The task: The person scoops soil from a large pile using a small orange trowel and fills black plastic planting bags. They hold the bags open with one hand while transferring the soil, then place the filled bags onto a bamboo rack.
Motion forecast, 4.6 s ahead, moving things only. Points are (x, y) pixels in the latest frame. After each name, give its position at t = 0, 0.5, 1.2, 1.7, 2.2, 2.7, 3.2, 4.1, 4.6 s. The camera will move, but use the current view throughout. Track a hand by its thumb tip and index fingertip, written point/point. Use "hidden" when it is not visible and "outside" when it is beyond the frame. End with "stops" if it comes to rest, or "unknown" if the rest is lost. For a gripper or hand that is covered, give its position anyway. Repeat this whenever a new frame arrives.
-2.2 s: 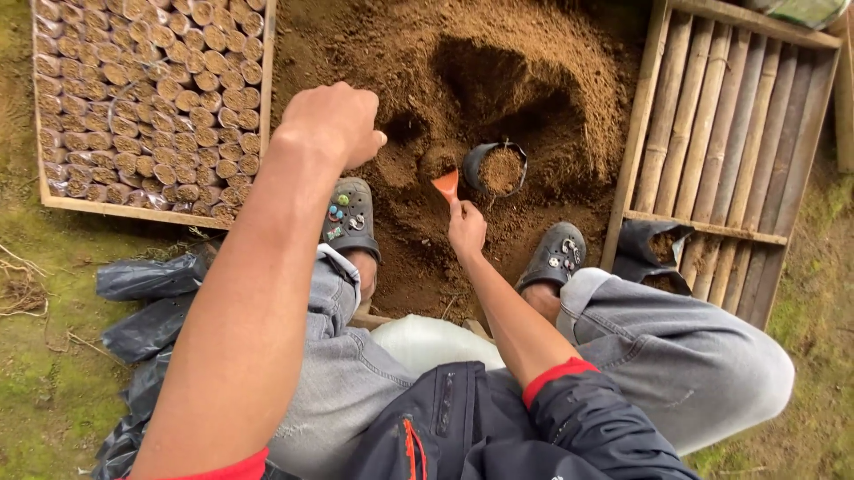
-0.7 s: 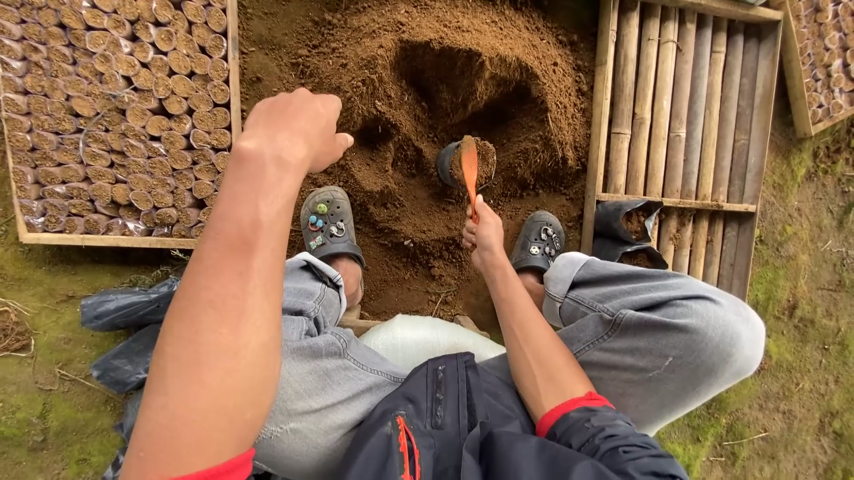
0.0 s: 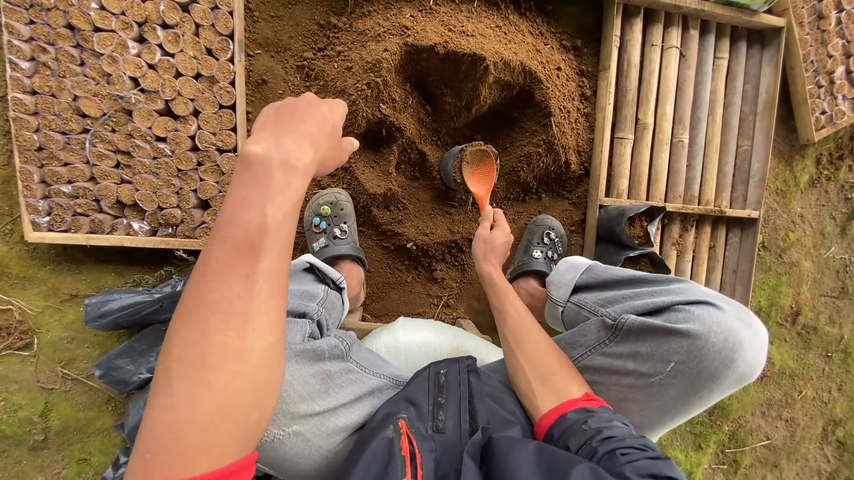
orange plastic trowel: (480, 180) (431, 220) (437, 190) (544, 115) (500, 141) (518, 165) (490, 184) (495, 161) (489, 183)
black plastic planting bag: (462, 165) (462, 165) (462, 165) (462, 165) (462, 165) (479, 167) (484, 160) (497, 161) (497, 161)
left hand: (355, 144)/(334, 127) (354, 149)/(335, 130) (354, 141)/(331, 136) (406, 174)/(383, 158) (465, 185)/(438, 184) (459, 167)/(448, 190) (459, 157)/(450, 155) (417, 162)/(425, 165) (435, 159)/(447, 159)
right hand: (490, 209)/(481, 223) (449, 239)/(440, 252) (457, 230)/(455, 208) (584, 158)/(581, 155) (499, 172)/(509, 176) (525, 191)/(520, 198) (494, 207)/(489, 208) (507, 204)/(505, 189) (494, 215)/(493, 204)

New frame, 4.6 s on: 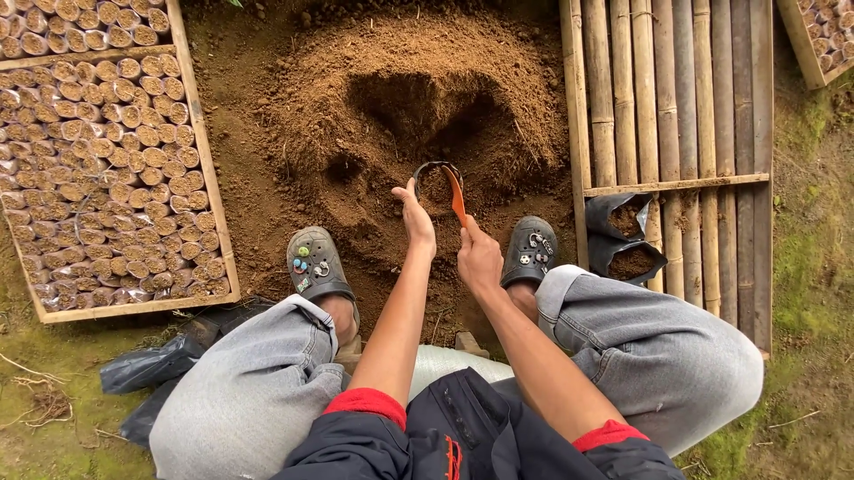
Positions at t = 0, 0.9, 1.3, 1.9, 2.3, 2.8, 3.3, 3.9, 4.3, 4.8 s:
orange plastic trowel: (456, 197) (444, 201) (468, 177) (460, 153) (454, 158) (465, 147) (454, 152) (550, 42) outside outside
black plastic planting bag: (436, 188) (436, 188) (436, 188) (436, 182) (432, 185) (441, 181) (442, 185) (528, 156) outside (786, 357)
left hand: (390, 188)/(410, 180) (393, 178)/(403, 170) (386, 175)/(385, 190) (424, 191)/(414, 194) (420, 198)/(414, 208) (418, 185)/(422, 197) (421, 193)/(420, 197) (402, 108)/(406, 130) (736, 173)/(708, 221) (757, 343)/(712, 352)
right hand: (466, 230)/(466, 217) (444, 222)/(436, 210) (474, 216)/(478, 201) (455, 184)/(462, 197) (455, 187)/(463, 206) (467, 180)/(470, 195) (456, 183)/(464, 197) (535, 129)/(517, 124) outside (792, 335)/(784, 349)

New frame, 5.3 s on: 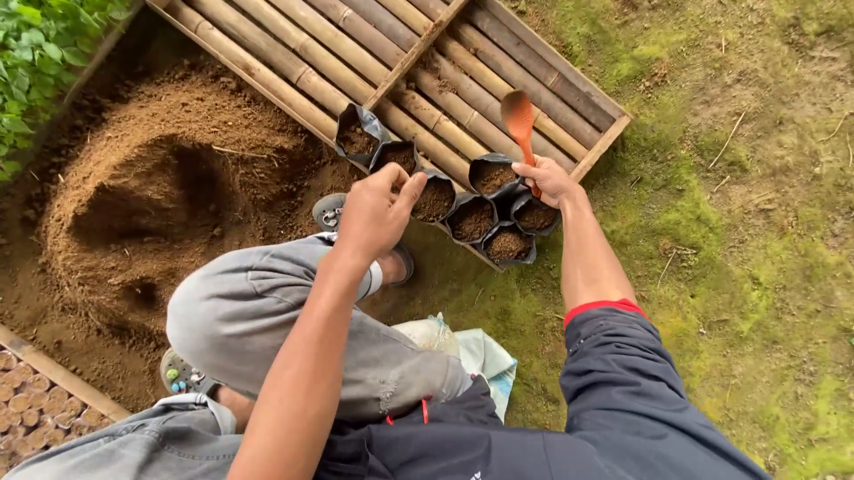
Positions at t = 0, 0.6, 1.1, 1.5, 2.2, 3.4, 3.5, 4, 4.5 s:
orange plastic trowel: (520, 125) (506, 136) (520, 126) (510, 139) (402, 112) outside outside outside outside
black plastic planting bag: (495, 177) (494, 174) (501, 181) (505, 181) (496, 198) stops
left hand: (422, 175)/(412, 199) (440, 175)/(425, 199) (431, 173)/(416, 203) (425, 187)/(408, 209) (382, 216)/(368, 208) outside outside outside outside
right hand: (510, 169)/(523, 172) (503, 170)/(519, 177) (522, 170)/(525, 176) (531, 176)/(529, 174) (423, 159)/(438, 161) outside outside outside outside

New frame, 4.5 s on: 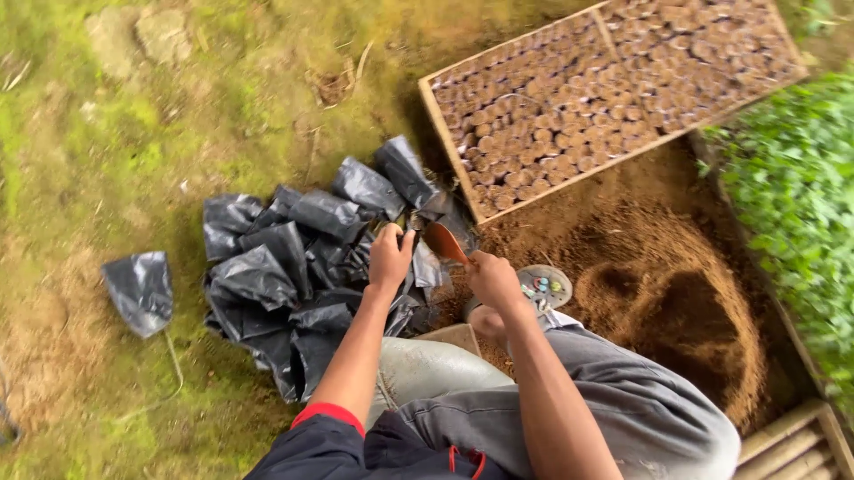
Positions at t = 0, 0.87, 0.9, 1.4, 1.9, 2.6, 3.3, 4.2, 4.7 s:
orange plastic trowel: (447, 245) outside outside outside outside outside outside outside (838, 387)
black plastic planting bag: (404, 237) outside outside (778, 389) (850, 371) outside outside (797, 423) (803, 427)
left hand: (410, 232)/(401, 239) outside outside (760, 367)/(779, 369) (817, 341)/(848, 354) (811, 313)/(818, 329) (817, 428)/(818, 416) (726, 386)/(716, 369) (750, 429)/(736, 384)
right hand: (469, 267)/(464, 263) outside outside outside (829, 365)/(831, 361) outside outside outside/(850, 450) (826, 441)/(807, 448)

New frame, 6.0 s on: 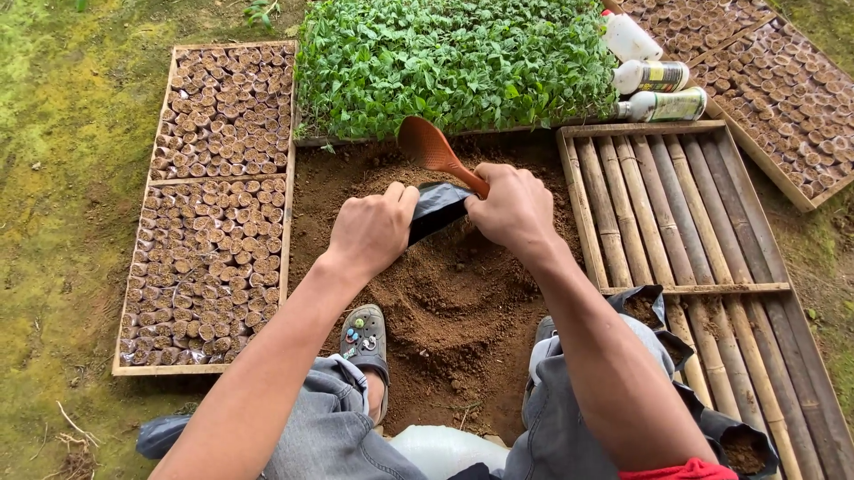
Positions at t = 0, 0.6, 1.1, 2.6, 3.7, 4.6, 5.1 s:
orange plastic trowel: (436, 153) (435, 158) (436, 165) (434, 143) (452, 250) (441, 273) (419, 258)
black plastic planting bag: (436, 211) (441, 219) (438, 220) (430, 205) (396, 213) (371, 247) (375, 260)
left hand: (407, 212)/(406, 211) (422, 216)/(424, 205) (396, 218)/(411, 208) (385, 231)/(401, 199) (356, 225)/(371, 212) (337, 263)/(348, 245) (352, 275)/(356, 255)
right hand: (470, 194)/(470, 199) (483, 207)/(471, 205) (481, 210)/(468, 205) (477, 203)/(468, 196) (474, 283)/(468, 283) (454, 280)/(457, 292) (444, 267)/(451, 280)

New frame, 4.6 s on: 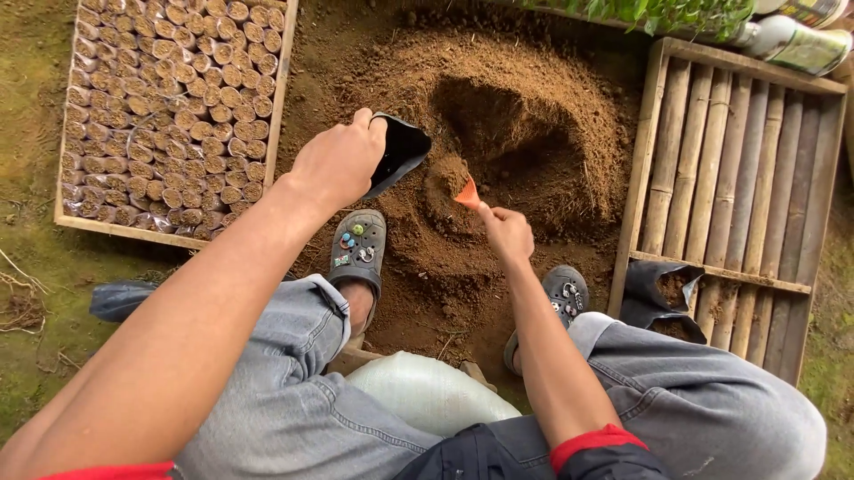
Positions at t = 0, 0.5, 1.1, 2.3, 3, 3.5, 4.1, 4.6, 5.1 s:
orange plastic trowel: (464, 193) (467, 189) (436, 235) (454, 258) (441, 258) (417, 249) (503, 219) (445, 234) (455, 224)
black plastic planting bag: (398, 151) (399, 168) (404, 230) (403, 254) (408, 252) (410, 243) (403, 251) (402, 250) (412, 250)
left hand: (351, 161)/(368, 140) (367, 181)/(376, 155) (382, 244)/(384, 208) (387, 244)/(390, 250) (398, 259)/(403, 237) (401, 257)/(405, 236) (389, 252)/(391, 232) (401, 258)/(395, 227) (391, 253)/(400, 229)
right hand: (479, 207)/(476, 219) (497, 210)/(498, 225) (480, 248)/(476, 244) (471, 276)/(467, 273) (463, 265)/(468, 272) (448, 257)/(444, 264) (520, 247)/(517, 240) (457, 256)/(455, 249) (480, 238)/(484, 239)

